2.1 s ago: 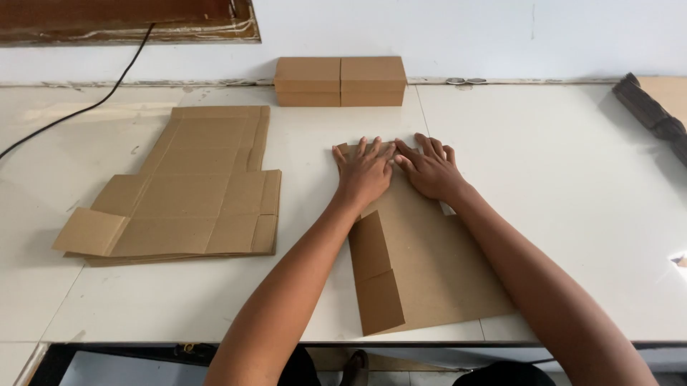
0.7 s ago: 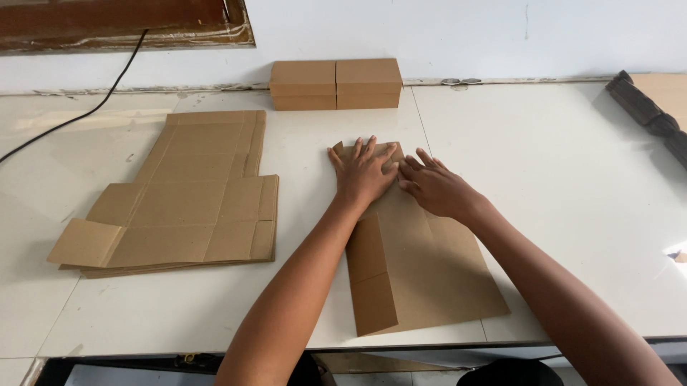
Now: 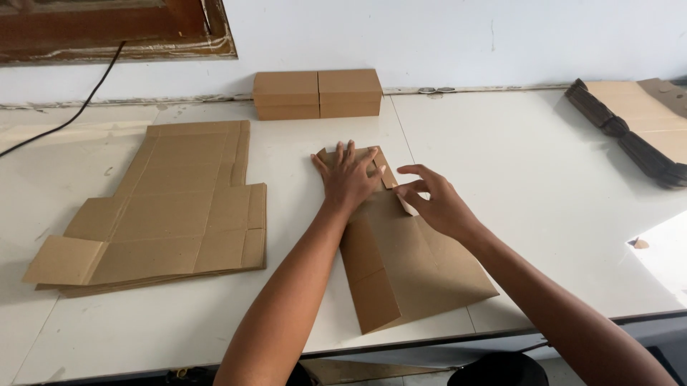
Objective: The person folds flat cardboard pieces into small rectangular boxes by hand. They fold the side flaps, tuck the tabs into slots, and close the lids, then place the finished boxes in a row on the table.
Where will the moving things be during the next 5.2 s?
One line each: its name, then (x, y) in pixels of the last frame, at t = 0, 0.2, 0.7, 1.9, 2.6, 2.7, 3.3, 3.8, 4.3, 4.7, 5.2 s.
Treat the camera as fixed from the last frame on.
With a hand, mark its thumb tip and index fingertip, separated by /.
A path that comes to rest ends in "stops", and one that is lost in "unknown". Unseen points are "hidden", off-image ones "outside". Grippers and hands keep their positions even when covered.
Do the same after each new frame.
brown cardboard box: (392, 240) (394, 242) (386, 245) (379, 246) (370, 245) (367, 243) (369, 238) (372, 232) (362, 232) (360, 232) (372, 235)
left hand: (380, 169)/(377, 150) (384, 169)/(392, 158) (379, 178)/(380, 156) (380, 197)/(375, 198) (392, 211)/(389, 188) (389, 210)/(388, 185) (362, 189)/(379, 176) (397, 190)/(392, 176) (399, 226)/(392, 176) (393, 224)/(391, 174) (384, 163)/(388, 136)
right hand: (401, 194)/(397, 172) (398, 203)/(387, 195) (393, 221)/(388, 214) (424, 219)/(430, 207) (386, 237)/(379, 200) (391, 242)/(381, 207) (444, 283)/(452, 237) (465, 239)/(461, 213) (406, 263)/(398, 227) (432, 302)/(418, 262) (457, 317)/(441, 297)

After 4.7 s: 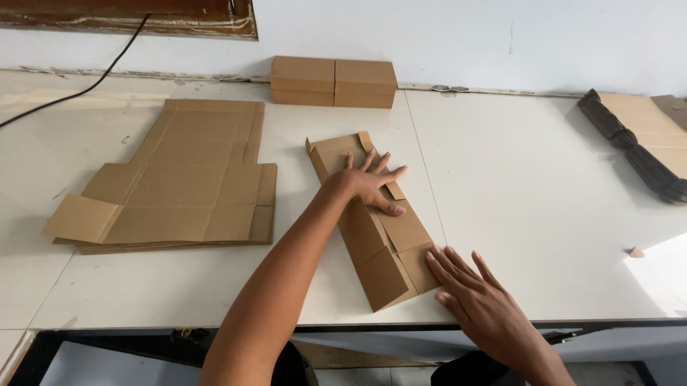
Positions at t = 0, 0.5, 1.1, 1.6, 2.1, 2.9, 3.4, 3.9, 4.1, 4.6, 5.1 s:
brown cardboard box: (371, 222) (384, 226) (395, 232) (381, 216) (369, 195) (388, 131) (393, 155) stops
left hand: (405, 217)/(406, 167) (403, 154)/(408, 128) (422, 309)/(397, 225) (378, 244)/(359, 228) (336, 216)/(318, 159) (360, 150)/(357, 121) (351, 116)/(336, 81) (355, 118)/(354, 102) (353, 118)/(359, 97) (344, 108)/(338, 109) (336, 115)/(356, 102)
right hand: (439, 296)/(428, 255) (463, 313)/(448, 292) (456, 308)/(427, 219) (435, 222)/(433, 196) (414, 191)/(401, 189) (419, 151)/(419, 143) (433, 149)/(422, 148) (430, 153)/(426, 125) (424, 156)/(425, 124) (433, 156)/(422, 138) (433, 157)/(442, 101)

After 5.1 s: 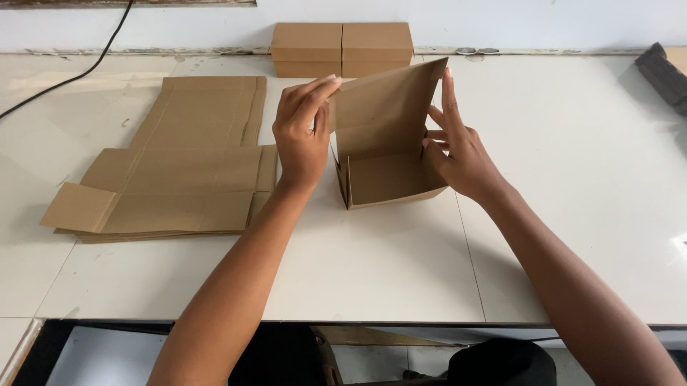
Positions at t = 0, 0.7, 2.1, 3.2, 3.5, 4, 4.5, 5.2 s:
brown cardboard box: (389, 139) (387, 138) (397, 148) (398, 161) (399, 159) (400, 147) (406, 135) (397, 131)
left hand: (317, 96)/(337, 80) (351, 100)/(337, 78) (337, 120)/(354, 129) (349, 120)/(365, 116) (353, 116)/(359, 111) (357, 185)/(351, 120) (370, 144)/(366, 106) (353, 154)/(362, 115)
right hand: (437, 143)/(447, 74) (429, 142)/(440, 79) (461, 114)/(427, 126) (435, 163)/(427, 113) (440, 162)/(431, 110) (438, 156)/(436, 106) (438, 145)/(446, 100) (434, 146)/(438, 110)

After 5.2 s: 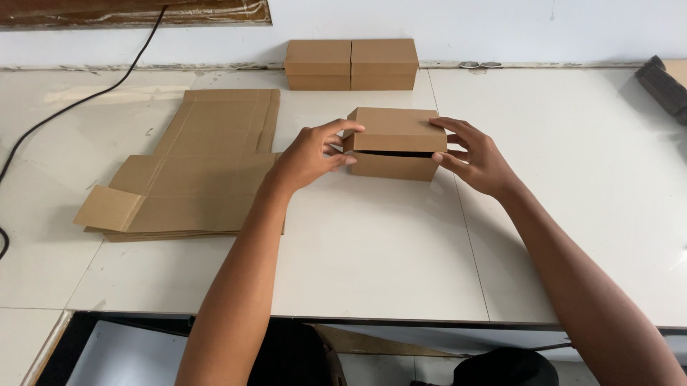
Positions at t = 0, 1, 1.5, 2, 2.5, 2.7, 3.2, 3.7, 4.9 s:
brown cardboard box: (395, 142) (392, 138) (393, 137) (392, 140) (391, 140) (390, 139) (392, 130) (479, 95) (449, 58)
left hand: (354, 163)/(362, 127) (352, 153)/(350, 128) (362, 147)/(351, 134) (355, 140)/(352, 122) (354, 148)/(353, 130) (353, 150)/(352, 134) (352, 142)/(356, 123) (363, 155)/(373, 144) (365, 145)/(375, 140)
right hand: (430, 156)/(435, 121) (433, 159)/(433, 126) (433, 160)/(432, 128) (439, 156)/(434, 125) (436, 160)/(429, 133) (431, 166)/(426, 133) (432, 149)/(428, 130) (527, 103)/(518, 92) (460, 58)/(490, 43)

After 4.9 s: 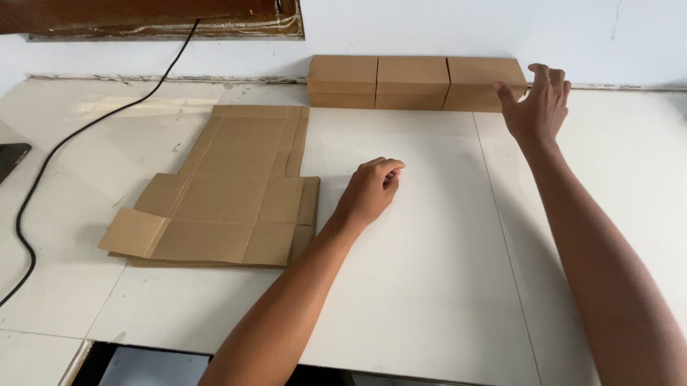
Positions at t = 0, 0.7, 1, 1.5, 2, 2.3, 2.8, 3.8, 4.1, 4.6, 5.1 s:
flat cardboard box blank: (230, 188) (238, 188) (242, 190) (383, 179) (404, 183) (412, 177) (412, 185) (419, 177) (419, 176) (419, 175) (418, 185)
left hand: (394, 175)/(403, 170) (274, 273)/(264, 219) (257, 253)/(261, 245) (448, 197)/(443, 190) (409, 213)/(405, 203) (379, 211)/(388, 185) (395, 219)/(395, 186) (439, 230)/(428, 188) (417, 231)/(411, 192) (411, 222)/(400, 185) (404, 246)/(402, 195)
right hand: (496, 86)/(529, 72) (463, 193)/(456, 181) (464, 194)/(456, 182) (514, 223)/(482, 161) (486, 194)/(473, 189) (501, 193)/(484, 184) (459, 215)/(452, 189) (436, 224)/(437, 186) (444, 226)/(453, 184) (441, 232)/(444, 186) (446, 245)/(439, 202)

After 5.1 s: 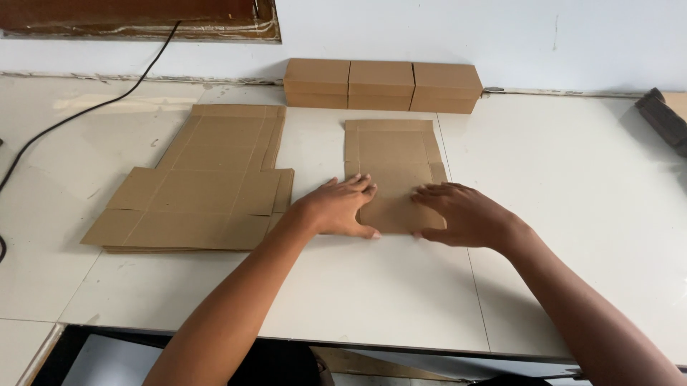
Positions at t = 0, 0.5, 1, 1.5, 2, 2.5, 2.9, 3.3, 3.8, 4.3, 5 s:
flat cardboard box blank: (393, 180) (392, 181) (397, 182) (400, 179) (397, 178) (396, 177) (396, 178) (404, 185) (403, 217) (425, 266) (435, 245)
left hand: (378, 237)/(377, 189) (368, 203)/(361, 197) (369, 190)/(354, 169) (399, 195)/(397, 174) (398, 195)/(393, 171) (361, 174)/(355, 155) (410, 210)/(404, 181) (376, 198)/(383, 160) (396, 255)/(396, 223) (391, 339)/(425, 320) (434, 281)/(437, 235)
right hand: (419, 235)/(412, 195) (436, 192)/(438, 193) (426, 188)/(418, 162) (400, 207)/(395, 177) (407, 202)/(406, 173) (434, 187)/(437, 163) (411, 204)/(414, 175) (431, 204)/(431, 175) (442, 235)/(436, 224) (431, 177)/(440, 144) (432, 173)/(427, 161)

